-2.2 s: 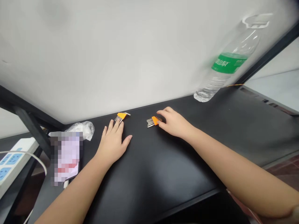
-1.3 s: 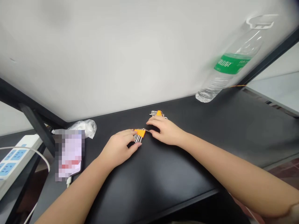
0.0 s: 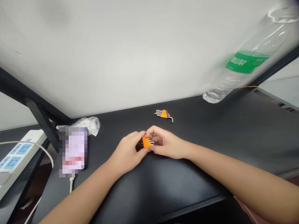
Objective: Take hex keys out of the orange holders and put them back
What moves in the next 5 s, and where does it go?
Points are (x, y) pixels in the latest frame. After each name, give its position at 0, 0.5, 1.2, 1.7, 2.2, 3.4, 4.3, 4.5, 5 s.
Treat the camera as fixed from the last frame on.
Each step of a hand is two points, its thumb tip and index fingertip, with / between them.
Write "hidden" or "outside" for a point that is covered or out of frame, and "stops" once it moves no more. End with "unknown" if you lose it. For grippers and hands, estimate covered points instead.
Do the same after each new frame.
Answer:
orange hex key holder: (146, 142) (146, 141) (146, 142) (146, 145) (144, 144) (138, 144) (137, 144) (137, 144) (134, 142)
largest silver hex key: hidden hidden (156, 143) (154, 147) (152, 146) (151, 145) stops
left hand: (149, 148)/(150, 142) (149, 148)/(148, 142) (149, 149)/(145, 147) (149, 152)/(144, 147) (146, 150)/(144, 144) (139, 150)/(136, 146) (137, 150)/(137, 145) (137, 150)/(137, 144) (134, 148)/(135, 140)
right hand: (152, 151)/(149, 140) (153, 146)/(153, 136) (153, 142)/(150, 134) (152, 143)/(153, 142) (154, 141)/(155, 140) (158, 143)/(161, 139) (160, 137)/(160, 137) (160, 136)/(159, 137) (161, 131)/(160, 135)

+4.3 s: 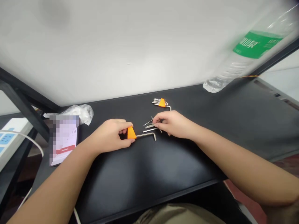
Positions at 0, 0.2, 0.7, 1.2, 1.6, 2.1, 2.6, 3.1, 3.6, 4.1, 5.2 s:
orange hex key holder: (131, 133) (131, 133) (128, 131) (130, 131) (131, 131) (130, 131) (130, 131) (130, 130) (131, 130) (131, 128) (133, 127)
left hand: (132, 139)/(132, 134) (131, 139)/(131, 133) (128, 137)/(129, 129) (131, 136)/(130, 129) (132, 136)/(131, 129) (132, 137)/(131, 129) (131, 136)/(132, 129) (132, 135)/(133, 126) (132, 135)/(132, 127) (132, 133)/(132, 126) (135, 132)/(135, 118)
right hand: (156, 126)/(156, 127) (156, 125)/(155, 126) (157, 120)/(156, 124) (163, 124)/(162, 126) (163, 127)/(164, 129) (164, 123)/(161, 125) (169, 130)/(167, 131) (168, 127)/(165, 129) (157, 135)/(156, 129) (154, 133)/(151, 131) (162, 122)/(161, 124)

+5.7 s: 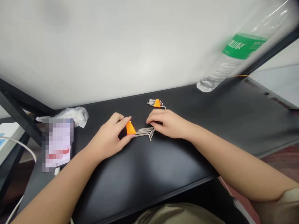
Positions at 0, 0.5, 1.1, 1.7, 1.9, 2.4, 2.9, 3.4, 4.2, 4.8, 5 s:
orange hex key holder: (130, 129) (140, 135) (132, 131) (130, 128) (130, 128) (129, 128) (127, 128) (129, 130) (130, 127) (128, 126) (128, 126)
largest silver hex key: (141, 135) (141, 135) (141, 135) (140, 134) (139, 135) (138, 122) (141, 126) (139, 128) (130, 130) (126, 130) (125, 130)
large silver hex key: (143, 133) (143, 133) (143, 133) hidden hidden hidden hidden hidden hidden (143, 119) (140, 124)
left hand: (132, 135)/(133, 118) (140, 142)/(145, 125) (133, 135)/(134, 122) (132, 133)/(132, 120) (132, 133)/(132, 120) (130, 133)/(131, 120) (128, 132)/(130, 121) (130, 134)/(131, 124) (130, 134)/(133, 119) stops
right hand: (152, 124)/(147, 126) (146, 129)/(142, 128) (153, 124)/(154, 126) (149, 137)/(147, 130) (149, 128)/(147, 125) (148, 121)/(146, 121) (150, 125)/(149, 128) (150, 126)/(144, 130) (151, 119)/(148, 119) (154, 120)/(151, 122) (152, 122)/(145, 124)

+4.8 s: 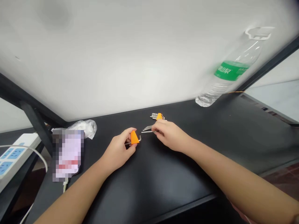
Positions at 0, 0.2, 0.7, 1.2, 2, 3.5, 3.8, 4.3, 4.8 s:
orange hex key holder: (134, 138) (134, 138) (135, 139) (137, 140) (137, 138) (136, 138) (135, 135) (138, 139) (140, 140)
large silver hex key: (148, 132) (145, 136) (144, 137) (141, 141) hidden hidden hidden hidden hidden
medium silver hex key: hidden hidden hidden hidden hidden (150, 134) (144, 135) (144, 139) (144, 141)
left hand: (136, 145)/(137, 131) (137, 144)/(137, 131) (138, 146)/(139, 133) (141, 147)/(141, 133) (142, 146)/(139, 132) (138, 144)/(139, 134) (139, 142)/(140, 139) (144, 147)/(143, 145) (144, 148)/(141, 133)
right hand: (158, 133)/(155, 135) (156, 134)/(150, 137) (156, 134)/(149, 138) (149, 143)/(142, 138) (161, 135)/(142, 126) (158, 135)/(158, 136) (153, 134)/(149, 136) (154, 139)/(147, 141) (150, 147)/(144, 143)

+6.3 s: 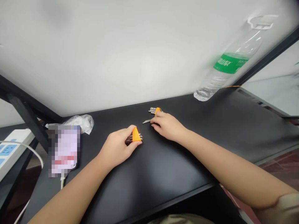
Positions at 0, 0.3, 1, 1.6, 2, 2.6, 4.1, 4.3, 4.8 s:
slim silver hex key: (147, 122) (149, 126) (142, 132) hidden hidden hidden hidden hidden hidden
thin silver hex key: hidden hidden hidden (150, 120) (150, 120) (149, 129) (150, 129) (150, 129) (147, 129)
left hand: (140, 142)/(139, 133) (139, 142)/(139, 132) (139, 142)/(139, 131) (140, 145)/(139, 139) (139, 143)/(139, 135) stops
right hand: (154, 124)/(151, 124) (155, 126)/(156, 128) (150, 134)/(147, 135) (149, 141)/(142, 140) (156, 123)/(151, 118) (158, 129)/(149, 117) (161, 124)/(157, 115) (157, 122)/(153, 117) (150, 131)/(151, 127)

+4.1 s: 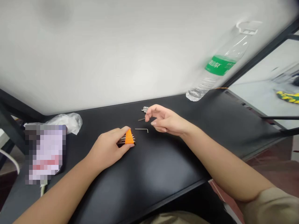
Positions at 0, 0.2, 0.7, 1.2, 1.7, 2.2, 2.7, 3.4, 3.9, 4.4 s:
thin silver hex key: (142, 129) (142, 129) (140, 129) (137, 134) (135, 132) (135, 132) (136, 132) hidden hidden hidden
small silver hex key: (141, 119) (141, 119) (141, 119) (141, 119) (141, 119) (141, 119) (141, 119) (141, 119) (144, 123) (136, 132)
right hand: (154, 125)/(150, 115) (149, 122)/(146, 118) (143, 131)/(143, 128) (146, 136)/(145, 138) (147, 131)/(140, 134) (147, 131)/(139, 135) (147, 132)/(139, 136) (140, 131)/(141, 132) (150, 124)/(149, 126) (145, 135)/(145, 137)

